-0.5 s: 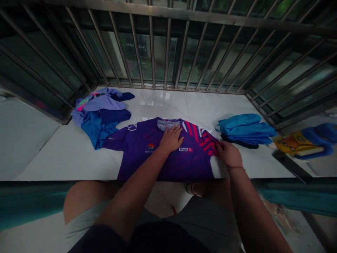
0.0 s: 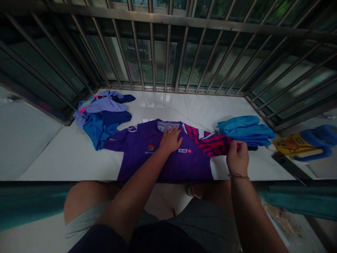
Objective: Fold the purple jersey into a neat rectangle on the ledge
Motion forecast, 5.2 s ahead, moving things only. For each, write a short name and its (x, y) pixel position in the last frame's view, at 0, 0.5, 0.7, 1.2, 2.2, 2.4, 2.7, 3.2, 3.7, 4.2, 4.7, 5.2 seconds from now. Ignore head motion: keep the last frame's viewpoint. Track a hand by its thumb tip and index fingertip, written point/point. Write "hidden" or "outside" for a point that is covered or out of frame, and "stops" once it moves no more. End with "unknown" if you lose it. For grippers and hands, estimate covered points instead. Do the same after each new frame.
purple jersey with pink-striped sleeve: (164, 151) (158, 152) (157, 153) (158, 154) (160, 155) (165, 158) (165, 158) (166, 157) (162, 158) (163, 159) (158, 159) (161, 160)
left hand: (182, 138)/(181, 131) (179, 136)/(181, 130) (179, 134)/(182, 128) (179, 132)/(181, 126) (132, 139)/(131, 137) (148, 163)/(151, 156) (134, 162)/(139, 152) (143, 168)/(145, 161) (139, 168)/(143, 160) (133, 162)/(137, 159) (129, 160)/(133, 155) (130, 160)/(134, 157)
right hand: (231, 141)/(229, 144) (194, 169)/(193, 168) (203, 163)/(200, 159) (204, 165)/(199, 159) (204, 165)/(200, 159) (204, 165)/(200, 158) (204, 165)/(200, 158) (168, 166)/(166, 156) (165, 175)/(166, 174) (165, 133)/(168, 132) (157, 120)/(162, 122) (162, 128)/(167, 130)

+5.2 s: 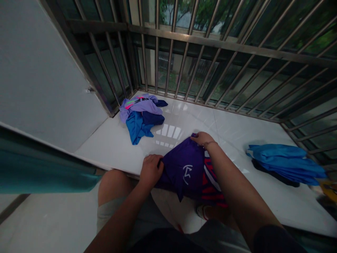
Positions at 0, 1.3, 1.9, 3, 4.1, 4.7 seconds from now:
purple jersey with pink-striped sleeve: (187, 169) (193, 165) (191, 166) (193, 168) (196, 177) (194, 168)
left hand: (160, 162)/(163, 159) (161, 160)/(161, 161) (183, 149)/(184, 141) (185, 131)/(184, 130) (184, 155)/(184, 153) (176, 161)/(178, 153)
right hand: (190, 137)/(194, 140) (211, 133)/(210, 135) (204, 152)/(201, 150) (207, 140)/(208, 136) (216, 168)/(216, 170) (187, 173)/(187, 168)

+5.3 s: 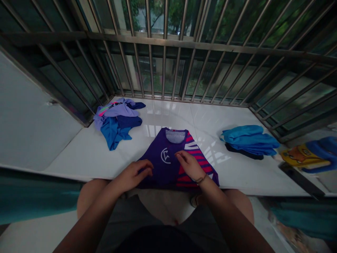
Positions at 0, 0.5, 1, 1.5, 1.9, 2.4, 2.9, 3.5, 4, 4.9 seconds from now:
purple jersey with pink-striped sleeve: (174, 160) (173, 161) (173, 165) (169, 154) (170, 157) (169, 161) (170, 165) (171, 184) (173, 161) (173, 144)
left hand: (152, 169)/(152, 172) (163, 128)/(161, 128) (165, 133)/(162, 131) (166, 108)/(164, 108) (154, 151)/(156, 150) (128, 186)/(127, 185) (132, 187)/(132, 189) (126, 212)/(123, 214) (129, 155)/(132, 155) (155, 136)/(148, 131)
right hand: (177, 154)/(175, 156) (189, 133)/(191, 132) (185, 131)/(186, 133) (190, 109)/(190, 110) (192, 153)/(192, 155) (199, 190)/(202, 193) (205, 191)/(206, 191) (219, 197)/(220, 202) (227, 167)/(224, 160) (191, 140)/(194, 134)

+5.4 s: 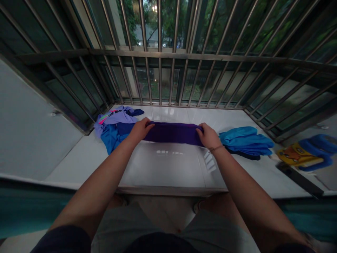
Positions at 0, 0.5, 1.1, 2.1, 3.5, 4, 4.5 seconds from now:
purple jersey with pink-striped sleeve: (174, 134) (178, 154) (178, 160) (176, 163) (181, 162) (178, 167) (177, 170)
left hand: (153, 126)/(150, 126) (143, 168)/(149, 156) (136, 175)/(144, 172) (155, 148)/(150, 140) (153, 180)/(153, 167) (146, 182)/(147, 175) (139, 189)/(145, 188)
right hand: (197, 130)/(197, 128) (205, 169)/(203, 159) (212, 187)/(207, 186) (200, 168)/(198, 162) (194, 168)/(194, 158) (196, 190)/(189, 176) (209, 191)/(200, 188)

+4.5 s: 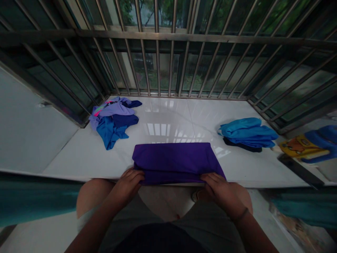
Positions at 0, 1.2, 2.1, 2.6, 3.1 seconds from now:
purple jersey with pink-striped sleeve: (176, 163) (174, 158) (174, 157) (176, 158) (169, 158)
left hand: (137, 182)/(144, 180) (141, 166)/(141, 161) (139, 159)/(137, 164) (140, 160)/(138, 167) (144, 162)/(143, 162)
right hand: (208, 184)/(199, 180) (210, 160)/(209, 158) (209, 159)/(212, 161) (212, 157)/(215, 160) (187, 151)/(188, 146)

